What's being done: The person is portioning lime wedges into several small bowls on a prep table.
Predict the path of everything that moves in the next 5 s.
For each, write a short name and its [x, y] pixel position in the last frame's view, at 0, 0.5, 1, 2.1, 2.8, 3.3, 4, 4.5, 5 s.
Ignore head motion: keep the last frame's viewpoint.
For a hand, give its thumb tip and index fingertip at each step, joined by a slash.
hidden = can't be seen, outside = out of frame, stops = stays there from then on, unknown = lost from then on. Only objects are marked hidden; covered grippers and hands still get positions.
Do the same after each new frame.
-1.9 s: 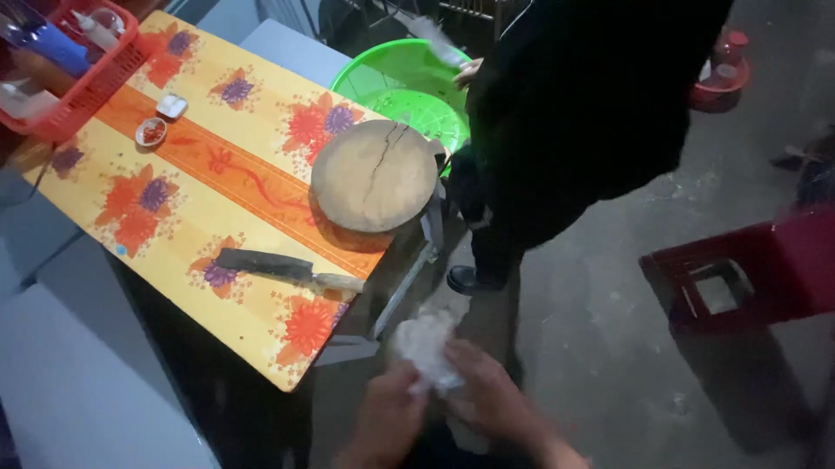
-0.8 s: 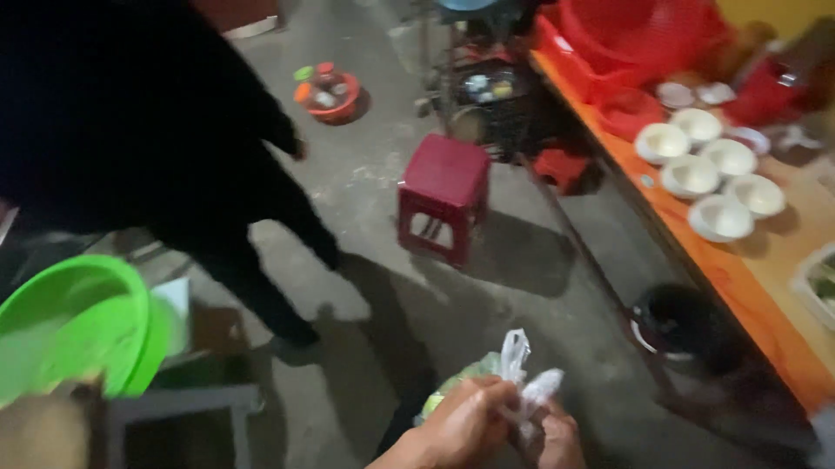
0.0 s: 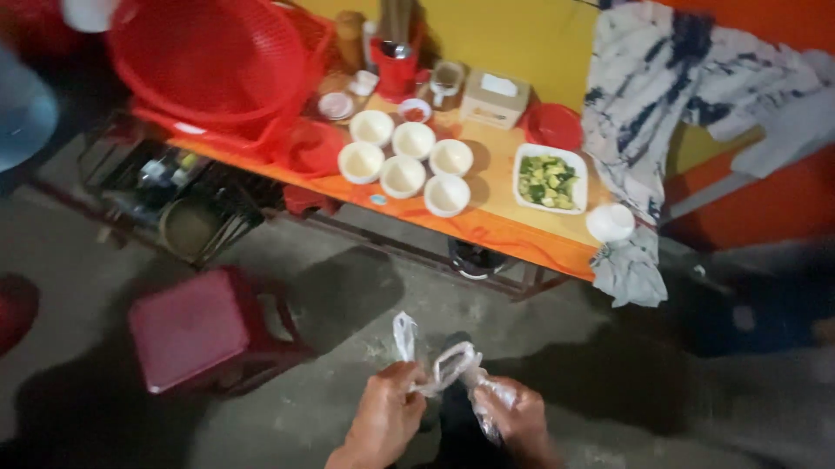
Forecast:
clear plastic bag of limes: [420, 358] [488, 267] [514, 228] [533, 181] [524, 160] [509, 139] stops
small crumpled plastic bag: [491, 409] [549, 275] [539, 258] [574, 224] [569, 231] [581, 221] stops
white square container of lime wedges: [549, 180] [549, 180] [549, 180] [576, 172] [581, 162] [581, 162] [570, 195] [589, 179] [491, 178]
left hand: [408, 396]/[427, 390] [480, 290]/[492, 286] [499, 245]/[512, 243] [537, 193]/[546, 188] [529, 159]/[533, 155] [521, 155]/[527, 135] [551, 225]/[538, 220] [566, 161]/[552, 174] [454, 162]/[466, 176]
right hand: [481, 391]/[478, 386] [558, 254]/[551, 265] [528, 272]/[549, 242] [591, 205]/[590, 215] [562, 248]/[580, 222] [596, 220]/[608, 213] [602, 196]/[606, 204] [620, 199]/[623, 203] [531, 188]/[529, 171]

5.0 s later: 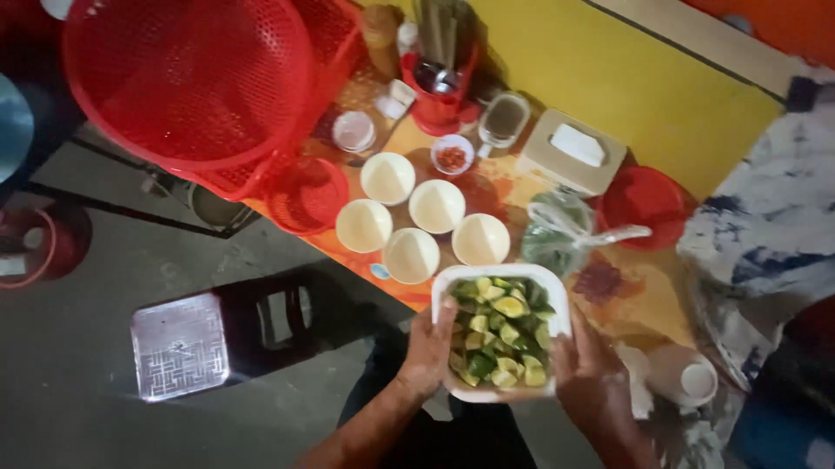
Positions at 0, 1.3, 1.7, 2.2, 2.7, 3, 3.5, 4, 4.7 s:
white square container of lime wedges: [501, 332] [352, 255] [339, 253] [330, 262] [305, 297] [315, 298] stops
handful of lime wedges: hidden hidden hidden [350, 187] [376, 170] [374, 174] [407, 183] [399, 189] [396, 179]
left hand: [453, 300]/[473, 304] [308, 245]/[329, 252] [305, 241]/[325, 245] [290, 258]/[307, 263] [264, 303]/[285, 299] [274, 303]/[295, 298] [276, 300]/[294, 293] stops
right hand: [561, 343]/[569, 307] [333, 278]/[335, 231] [336, 247]/[328, 225] [367, 187]/[371, 184] [385, 171]/[393, 163] [389, 166]/[396, 161] [423, 159]/[414, 174] [411, 180]/[409, 183] [410, 175]/[408, 172]

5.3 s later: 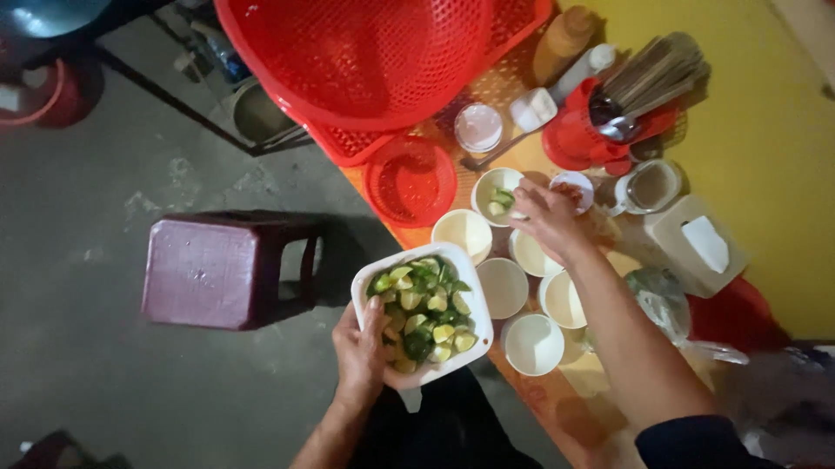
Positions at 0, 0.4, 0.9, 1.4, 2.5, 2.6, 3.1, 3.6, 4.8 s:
white square container of lime wedges: [421, 314] [427, 295] [434, 296] [432, 297] [424, 293] [425, 293] [426, 292] [418, 296] hidden
left hand: [378, 298]/[389, 293] [386, 276]/[396, 283] [399, 271]/[409, 280] [394, 271]/[403, 278] [384, 270]/[395, 280] [385, 269]/[395, 278] [385, 272]/[393, 279] [371, 284]/[383, 280] [493, 183]/[472, 179]
right hand: [514, 194]/[516, 182] [418, 329]/[419, 278] [429, 307]/[430, 284] [447, 277]/[440, 267] [524, 202]/[520, 186] [520, 205]/[519, 187] [412, 302]/[420, 268] [489, 230]/[491, 218] unknown

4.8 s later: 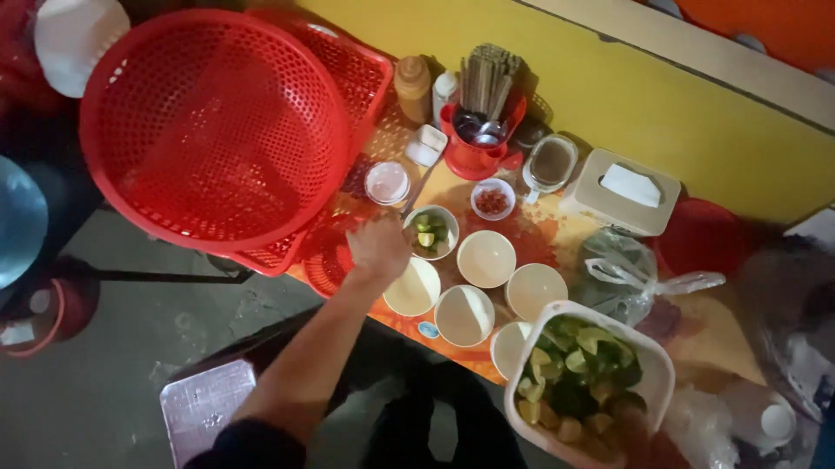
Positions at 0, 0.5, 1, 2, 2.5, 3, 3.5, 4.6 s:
white square container of lime wedges: hidden hidden [552, 412] [360, 366] [354, 368] [359, 365] [354, 370] [337, 390]
small white bowl: [431, 232] [434, 215] [438, 192] stops
handful of lime wedges: hidden hidden hidden hidden hidden hidden [380, 347] [441, 293]
left hand: [413, 225]/[398, 228] [404, 208]/[398, 205] [418, 216]/[412, 221] [315, 371]/[341, 377] [310, 372]/[336, 379] [318, 366]/[342, 369] [310, 371]/[334, 375] [292, 401]/[309, 399]

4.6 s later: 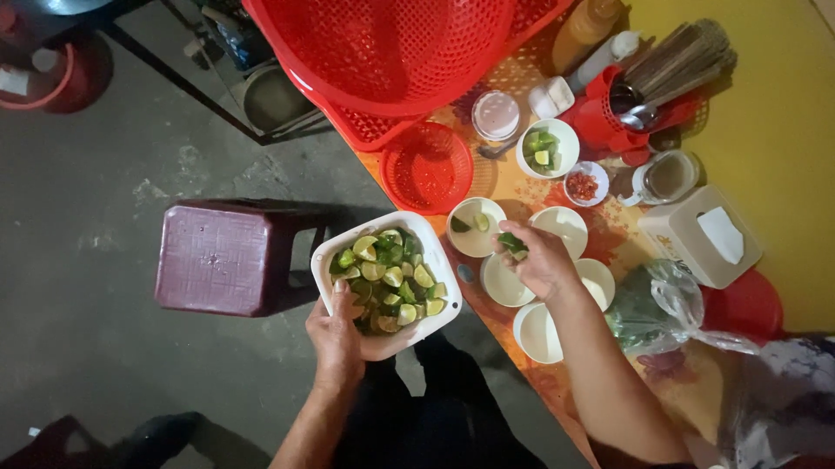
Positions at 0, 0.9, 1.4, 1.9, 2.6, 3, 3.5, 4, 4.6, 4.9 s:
white square container of lime wedges: [386, 284] [405, 288] [408, 277] [411, 283] [408, 279] [400, 277] [396, 277] [403, 276] [412, 273] [414, 274]
handful of lime wedges: [511, 244] [476, 219] [476, 219] [476, 219] [476, 219] hidden hidden hidden hidden hidden
handful of lime wedges: hidden hidden hidden [445, 278] [471, 265] [500, 242] [495, 238] hidden hidden hidden
left hand: [348, 274]/[350, 280] [365, 286]/[375, 284] [370, 280]/[381, 281] [378, 272]/[386, 286] [373, 268]/[381, 285] [364, 267]/[373, 282] [354, 279]/[361, 278] [368, 265]/[375, 281] [379, 262]/[389, 280] [382, 262]/[386, 276]
right hand: [506, 226]/[499, 226] [450, 276]/[458, 236] [415, 308]/[424, 265] [422, 269]/[425, 257] [486, 232]/[453, 236] [504, 207]/[483, 219] [497, 209]/[483, 222] [458, 249]/[465, 221] [415, 298]/[400, 252] [418, 270]/[406, 250]

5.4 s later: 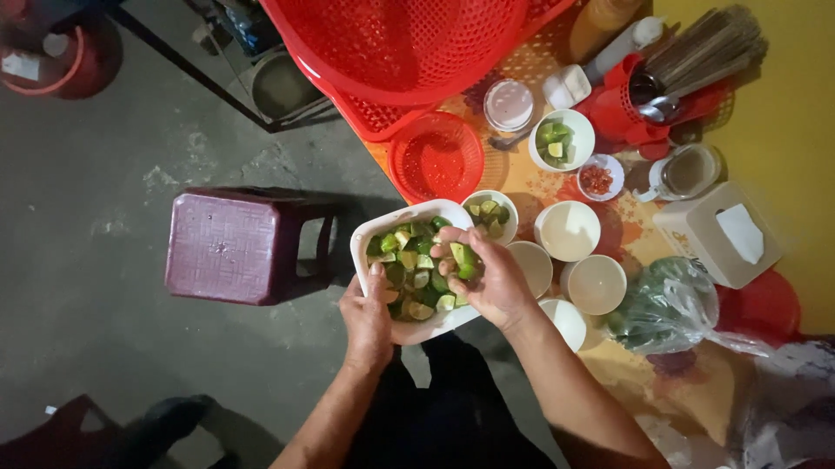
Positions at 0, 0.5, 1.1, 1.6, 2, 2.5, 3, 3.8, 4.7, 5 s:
white square container of lime wedges: [417, 270] [403, 271] [401, 274] [401, 277] [409, 280] [423, 287] [416, 280] [430, 286] stops
handful of lime wedges: [463, 261] [499, 242] [511, 237] [486, 221] hidden hidden hidden hidden hidden hidden
left hand: [382, 256]/[390, 269] [364, 262]/[369, 268] [360, 273]/[365, 270] [360, 277]/[367, 275] [385, 267]/[386, 279] [388, 281]/[398, 282] [377, 277]/[388, 279] [396, 279]/[405, 276] [395, 278]/[404, 276] [390, 282]/[397, 278]
right hand: [473, 232]/[445, 232] [515, 229]/[486, 213] [518, 230]/[503, 213] [496, 235]/[499, 209] [427, 296]/[428, 262] [430, 290]/[434, 277] [474, 254]/[486, 232] [426, 286]/[422, 266] [511, 224]/[512, 210] [570, 170]/[584, 150]

